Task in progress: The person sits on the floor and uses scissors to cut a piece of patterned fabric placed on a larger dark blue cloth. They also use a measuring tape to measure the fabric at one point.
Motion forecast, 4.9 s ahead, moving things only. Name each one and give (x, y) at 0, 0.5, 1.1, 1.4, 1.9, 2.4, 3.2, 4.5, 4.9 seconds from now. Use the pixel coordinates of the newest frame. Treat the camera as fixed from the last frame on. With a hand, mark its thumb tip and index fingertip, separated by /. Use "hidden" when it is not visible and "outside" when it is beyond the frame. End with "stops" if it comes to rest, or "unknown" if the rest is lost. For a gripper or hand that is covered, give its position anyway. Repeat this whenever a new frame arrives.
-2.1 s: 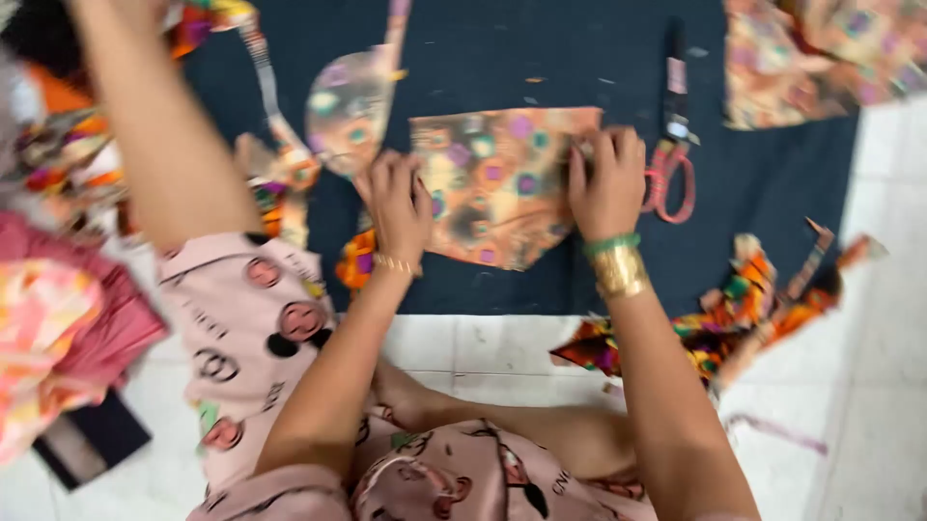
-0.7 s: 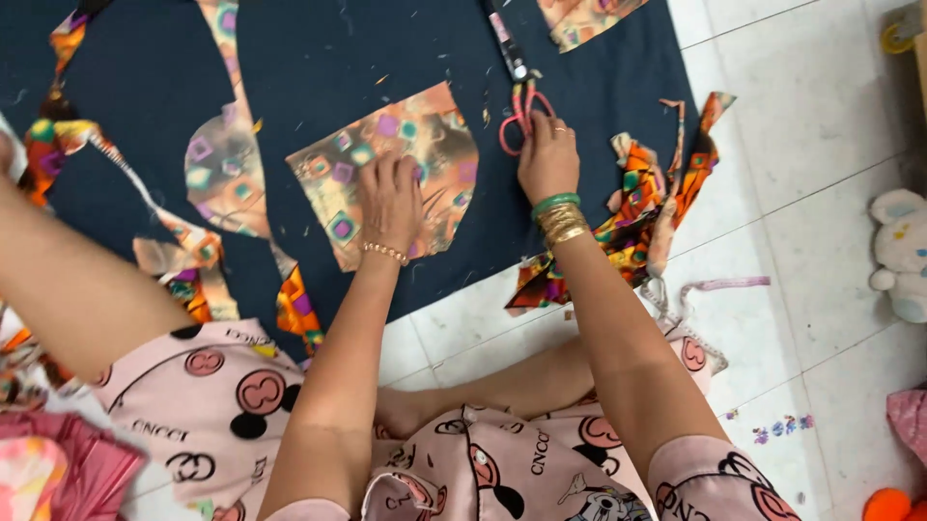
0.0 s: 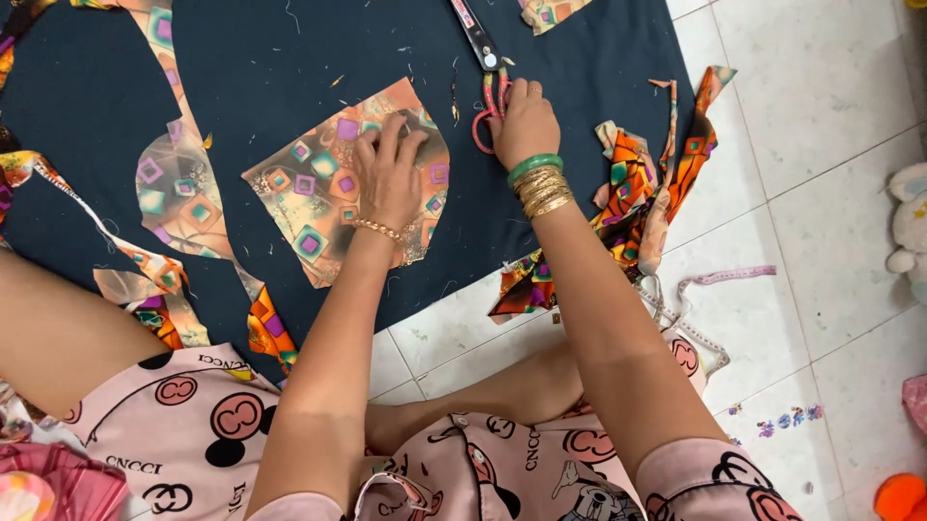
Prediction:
scissors with pink-red handles: (491, 65) (492, 57) (499, 318) (467, 346) (451, 354) (458, 344) (442, 328) (436, 331) (434, 327)
pocket-shaped patterned fabric piece: (355, 181) (355, 181) (355, 181) (355, 181) (369, 196) (372, 196) stops
left hand: (406, 166)/(424, 138) (391, 171)/(408, 130) (396, 201)/(410, 177) (398, 207)/(408, 190) (424, 245)/(433, 245) (416, 265)/(426, 258) (409, 210)/(409, 182) stops
right hand: (497, 119)/(516, 94) (499, 103)/(515, 89) (484, 347)/(480, 350) (461, 356)/(453, 375) (444, 357)/(453, 380) (446, 351)/(449, 371) (433, 339)/(431, 354) (436, 346)/(439, 369) (424, 346)/(425, 362)

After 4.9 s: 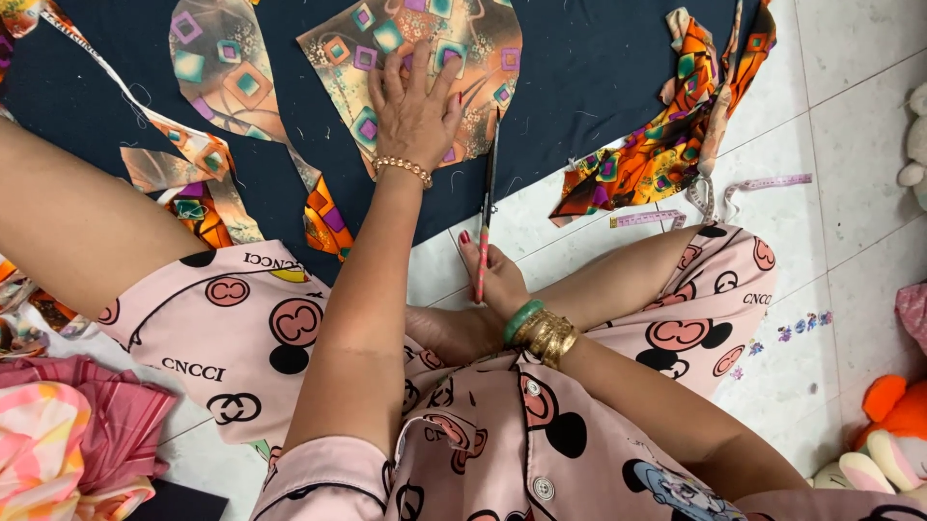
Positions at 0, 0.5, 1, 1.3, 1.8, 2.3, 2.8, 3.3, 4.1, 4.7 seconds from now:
scissors with pink-red handles: (485, 217) (480, 218) (467, 212) (469, 207) (465, 202) (459, 197) (458, 196) (470, 190) (475, 189) (491, 171)
right hand: (465, 244)/(463, 264) (460, 236)/(455, 258) (448, 226)/(439, 251) (445, 225)/(440, 249) (443, 218)/(431, 236) (436, 210)/(431, 244) (436, 210)/(424, 239) (447, 207)/(434, 227) (451, 213)/(441, 229) (471, 193)/(465, 219)

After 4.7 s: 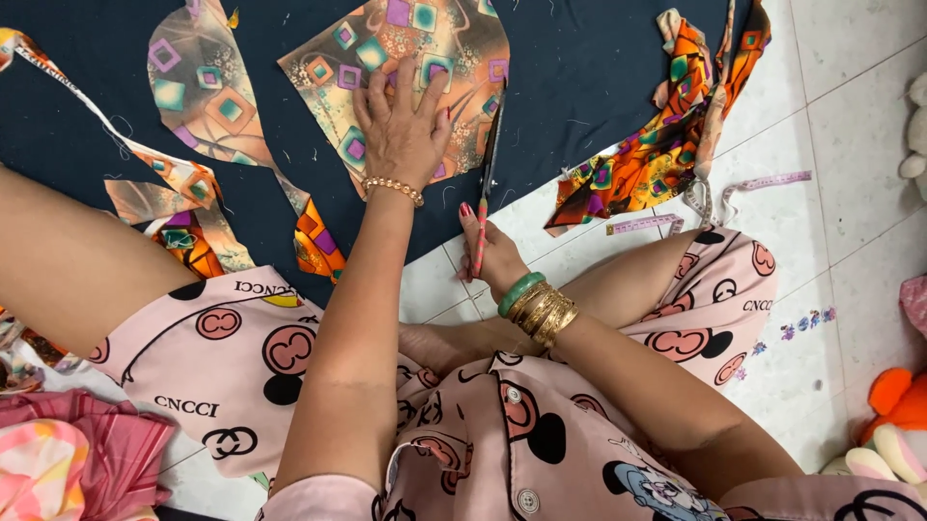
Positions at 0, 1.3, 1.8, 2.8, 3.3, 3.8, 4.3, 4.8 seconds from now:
scissors with pink-red handles: (485, 188) (487, 171) (492, 171) (504, 149) (511, 150) (512, 132) (516, 130) (515, 115)
right hand: (466, 212)/(461, 237) (468, 193)/(467, 224) (476, 195)/(476, 225) (484, 176)/(488, 209) (493, 181)/(505, 210) (492, 160)/(506, 197) (502, 164)/(519, 197) (498, 140)/(519, 182)

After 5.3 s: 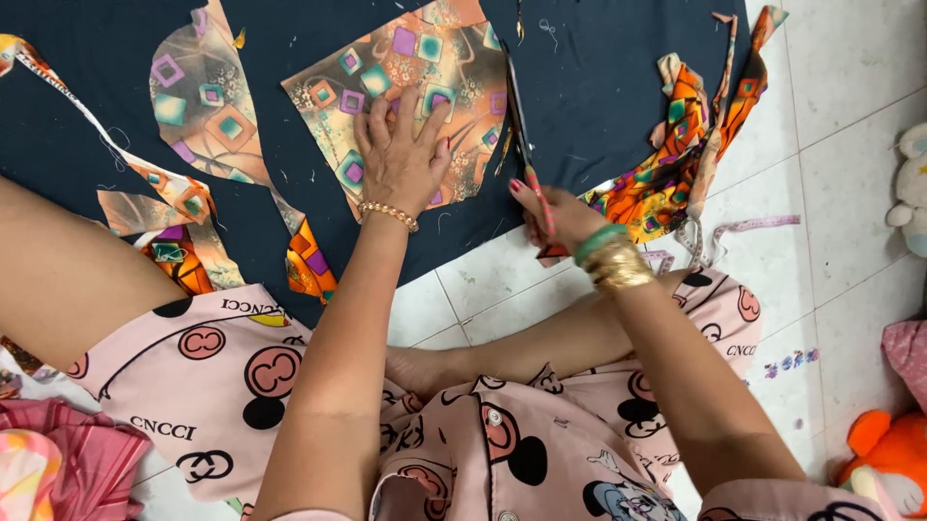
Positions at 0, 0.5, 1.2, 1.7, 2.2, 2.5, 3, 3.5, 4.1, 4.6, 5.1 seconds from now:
scissors with pink-red handles: (524, 153) (523, 167) (513, 173) (519, 172) (521, 159) (517, 148) (518, 147) (521, 138) (521, 124) (540, 181) (539, 207)
pocket-shaped patterned fabric piece: (404, 110) (401, 110) (397, 109) (397, 110) (395, 109) (395, 110) (393, 109) (394, 107) (391, 107) stops
left hand: (442, 142)/(444, 106) (440, 142)/(441, 109) (436, 146)/(436, 112) (435, 144)/(436, 110) (433, 144)/(435, 110) (433, 144)/(435, 110) (431, 143)/(433, 109) (432, 144)/(434, 110) (428, 142)/(432, 108) (425, 146)/(428, 112) (425, 152)/(429, 113)
right hand: (514, 178)/(528, 224) (498, 204)/(512, 237) (502, 198)/(520, 237) (507, 199)/(527, 238) (513, 187)/(523, 225) (508, 168)/(523, 209) (505, 175)/(529, 216) (514, 164)/(533, 209) (513, 158)/(545, 193) (542, 205)/(532, 252) (532, 236)/(533, 263)

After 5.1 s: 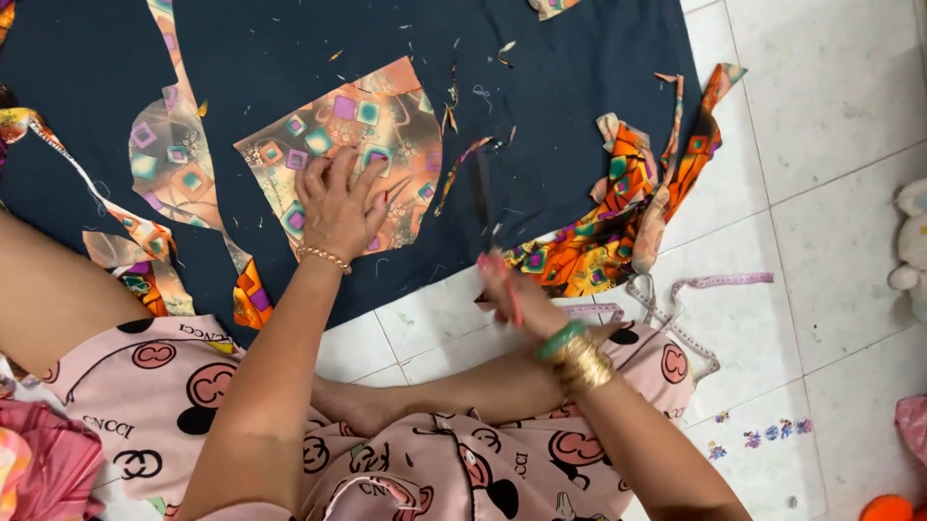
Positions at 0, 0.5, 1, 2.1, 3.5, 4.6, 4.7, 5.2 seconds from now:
scissors with pink-red handles: (490, 243) (462, 222) (459, 211) (502, 195) (529, 161) (512, 136) stops
pocket-shaped patterned fabric piece: (346, 156) (348, 159) (355, 164) (348, 167) (360, 165) (332, 171) (332, 170) (320, 168)
left hand: (384, 193)/(385, 160) (382, 189)/(380, 158) (388, 188)/(384, 158) (384, 190)/(379, 160) (393, 189)/(390, 155) (368, 150)/(368, 122) (372, 153)/(373, 123) (375, 144)/(373, 114)
right hand: (480, 269)/(487, 297) (454, 242)/(470, 277) (451, 229)/(469, 269) (500, 200)/(492, 242) (532, 207)/(541, 177) (499, 170)/(520, 193) (498, 170)/(518, 193) (495, 184)/(520, 190)

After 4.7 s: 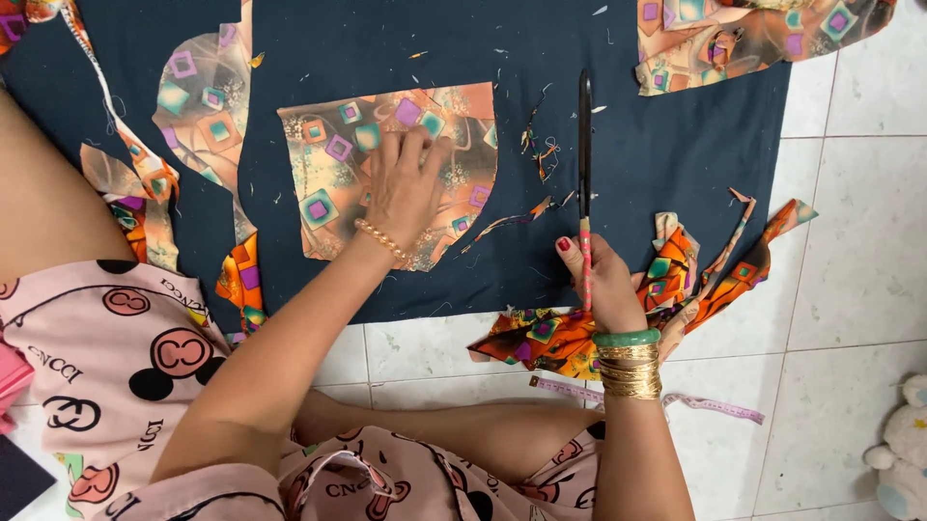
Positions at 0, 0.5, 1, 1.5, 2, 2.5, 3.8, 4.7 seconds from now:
scissors with pink-red handles: (584, 205) (576, 205) (581, 207) (631, 171) (616, 124) (614, 130) (594, 134) (596, 137)
pocket-shaped patterned fabric piece: (388, 172) (378, 166) (384, 168) (398, 180) (405, 173) stops
left hand: (433, 169)/(449, 141) (443, 163)/(454, 134) (444, 164)/(452, 132) (455, 174)/(462, 143) stops
right hand: (560, 234)/(568, 261) (551, 246)/(571, 259) (565, 255)/(581, 260) (653, 205)/(661, 212) (653, 158)/(672, 153) (648, 165)/(661, 163) (622, 181)/(646, 164) (622, 182)/(646, 168)

